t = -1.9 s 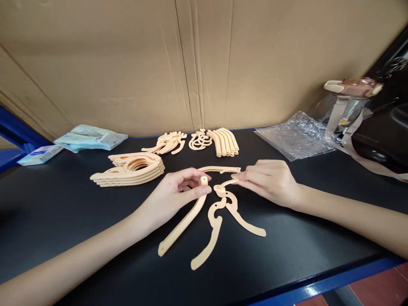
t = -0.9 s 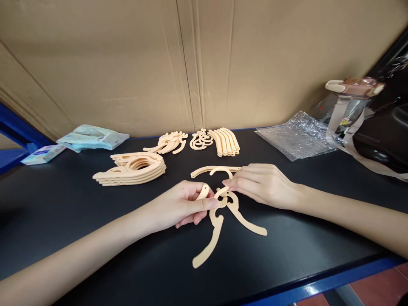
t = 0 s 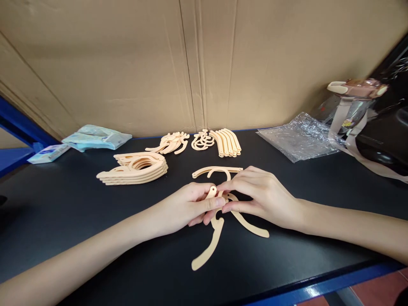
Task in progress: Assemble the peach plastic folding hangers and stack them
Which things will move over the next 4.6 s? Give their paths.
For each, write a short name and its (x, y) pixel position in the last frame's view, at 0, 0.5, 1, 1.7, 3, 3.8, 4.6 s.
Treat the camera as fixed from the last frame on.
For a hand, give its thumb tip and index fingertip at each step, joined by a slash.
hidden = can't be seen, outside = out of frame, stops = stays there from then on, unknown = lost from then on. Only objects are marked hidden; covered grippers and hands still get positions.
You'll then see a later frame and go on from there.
peach hanger arm: (210, 196) (205, 190) (203, 195) (208, 194) (221, 196) stops
peach hanger hook: (228, 176) (234, 173) (237, 166) (239, 173) (236, 172) (241, 173) (239, 174)
left hand: (232, 200)/(218, 214) (223, 190)/(217, 192) (209, 199)/(206, 199) (217, 194)/(212, 199) (218, 198)/(223, 199) (220, 202)/(227, 203) (220, 202)/(227, 199)
right hand: (223, 211)/(219, 193) (224, 195)/(228, 186) (227, 195)/(224, 190) (229, 196)/(228, 196) (231, 186)/(231, 180) (233, 192)/(237, 186) (230, 193)/(224, 185)

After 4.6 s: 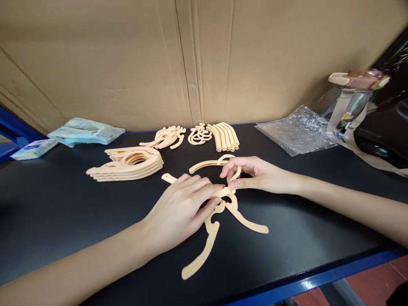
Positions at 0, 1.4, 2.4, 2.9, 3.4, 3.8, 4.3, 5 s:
peach hanger arm: (220, 193) (176, 191) (181, 196) (183, 196) (184, 196) (184, 198) (186, 196) (188, 195)
peach hanger arm: (213, 162) (227, 165) (226, 177) (226, 179) stops
peach hanger hook: (237, 167) (195, 150) (204, 153) (206, 154) (204, 155) (209, 157) stops
left hand: (218, 197)/(224, 194) (201, 168)/(198, 175) (207, 172)/(211, 177) (209, 176)/(211, 180) (212, 176)/(211, 181) (212, 178)/(214, 181) (213, 180)/(211, 181) (213, 182)/(212, 185)
right hand: (228, 187)/(221, 180) (235, 167)/(234, 167) (228, 181)/(228, 177) (230, 181)/(230, 178) stops

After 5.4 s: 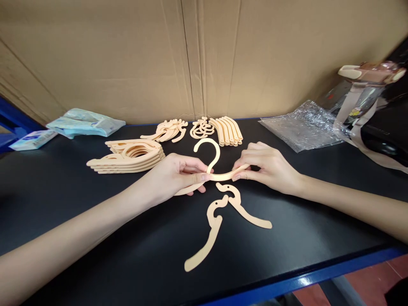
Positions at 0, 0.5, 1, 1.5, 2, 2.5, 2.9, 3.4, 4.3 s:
peach hanger arm: (191, 188) (196, 188) (207, 190) (215, 183) (217, 178) (224, 176) (226, 175) (216, 175) (216, 175)
peach hanger arm: (230, 175) (234, 174) (227, 152) (207, 152) (208, 156) (212, 160) stops
peach hanger hook: (214, 149) (214, 150) (210, 159) (201, 155) (206, 159) (208, 163) (213, 163) stops
notched peach hanger extension: (212, 235) (212, 235) (212, 235) (212, 235) (212, 235) (212, 235) (212, 235) (218, 197) (207, 196)
left hand: (214, 177)/(214, 180) (214, 188)/(213, 181) (212, 192)/(219, 188) (215, 188)/(224, 179) (205, 182)/(223, 175) (205, 181)/(222, 178) (213, 193)/(230, 186) (208, 210)/(220, 206) (196, 202)/(211, 198)
right hand: (233, 179)/(233, 175) (229, 179)/(242, 171) (232, 171)/(232, 154) (236, 177)/(221, 178) (230, 175)/(230, 169) (238, 169)/(233, 170) (233, 166)/(239, 166) (234, 172)/(228, 168) (232, 177)/(229, 171)

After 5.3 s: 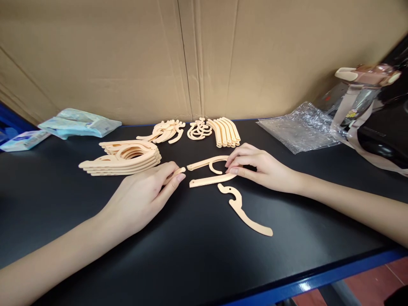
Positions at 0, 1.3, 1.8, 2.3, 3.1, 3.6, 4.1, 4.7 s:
peach hanger arm: (210, 161) (209, 158) (208, 160) (212, 152) stops
peach hanger hook: (213, 164) (212, 162) (213, 163) (216, 156) (214, 157) stops
notched peach hanger extension: (175, 173) (181, 188) (182, 191) (177, 189) (182, 191) (185, 193) (186, 193) (182, 196)
left hand: (183, 175)/(169, 188) (204, 195)/(176, 195) (204, 195)/(177, 199) (196, 192)/(170, 198) (205, 199)/(177, 199) (206, 198)/(179, 198) (205, 196)/(178, 195) (199, 193)/(180, 192)
right hand: (230, 173)/(228, 177) (228, 188)/(229, 183) (228, 187)/(229, 184) (230, 183)/(233, 180) (229, 189)/(233, 186) stops

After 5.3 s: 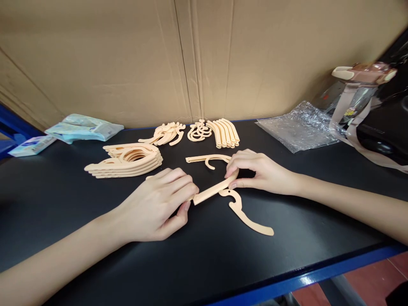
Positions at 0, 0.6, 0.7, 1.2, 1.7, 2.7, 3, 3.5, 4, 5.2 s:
peach hanger arm: (215, 190) (216, 199) (214, 198) (206, 209) (196, 225) (195, 194) (196, 192) (199, 192) (200, 193) (195, 171)
peach hanger arm: (210, 157) (215, 159) (216, 158) (217, 170) (223, 172) (238, 186) (238, 185) (237, 186) (237, 186) (227, 181)
peach hanger hook: (211, 160) (212, 162) (212, 161) (211, 174) (216, 176) (231, 167) (231, 166) (231, 167) (231, 168) (224, 164)
notched peach hanger extension: (152, 178) (190, 180) (190, 176) (183, 177) (176, 177) (189, 162) (194, 178) (196, 188) hidden (199, 156)
notched peach hanger extension: (243, 217) (243, 217) (243, 217) (243, 217) (237, 232) (227, 218) stops
left hand: (187, 199)/(193, 203) (184, 204)/(199, 208) (180, 199)/(194, 206) (179, 190)/(175, 209) (178, 182)/(185, 195) (199, 200)/(193, 166) (200, 199)/(199, 177) (195, 195)/(202, 185) (188, 192)/(201, 193) (191, 182)/(202, 175)
right hand: (228, 189)/(230, 183) (229, 178)/(221, 173) (233, 171)/(222, 172) (241, 180)/(222, 183) (241, 198)/(228, 197) (234, 193)/(232, 189) (233, 192)/(231, 187) (232, 194)/(232, 188) (233, 194)/(231, 189) (230, 183)/(229, 179)

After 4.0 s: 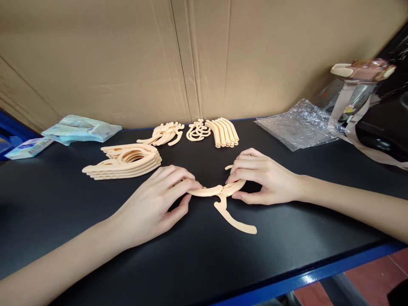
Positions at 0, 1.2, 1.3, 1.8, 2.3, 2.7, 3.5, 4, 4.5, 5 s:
peach hanger arm: (200, 193) (194, 171) (194, 167) (193, 170) (193, 166) (194, 170) (194, 171) (189, 164) (189, 162) (185, 167)
peach hanger arm: (237, 185) (227, 180) (227, 180) (227, 181) (229, 179) (229, 181) (229, 182) (223, 179) (218, 185) (207, 197)
peach hanger hook: (230, 167) (223, 164) (224, 164) (221, 165) (223, 166) (216, 166) (213, 166) (207, 165) (202, 171) (194, 178)
notched peach hanger extension: hidden (198, 156) (198, 155) (198, 156) (198, 156) (199, 156) (201, 157) (197, 156) (197, 160) (194, 166)
notched peach hanger extension: (228, 217) (228, 217) (228, 217) (228, 220) (224, 230) (224, 230) (224, 230) (224, 226) (236, 214) (242, 209)
left hand: (188, 192)/(201, 193) (191, 182)/(202, 175) (196, 192)/(209, 188) (199, 215)/(208, 210) (198, 203)/(210, 190) (192, 194)/(202, 181) (192, 194)/(203, 182) (195, 199)/(207, 183) (191, 193)/(190, 195) (189, 189)/(183, 194)
right hand: (233, 194)/(231, 188) (230, 182)/(229, 179) (229, 182)/(228, 178) (230, 184)/(227, 180) (230, 184)/(222, 169) (228, 191)/(221, 177) (229, 197)/(221, 181) (237, 245)/(220, 225) (238, 221)/(230, 205) (248, 207)/(251, 211)

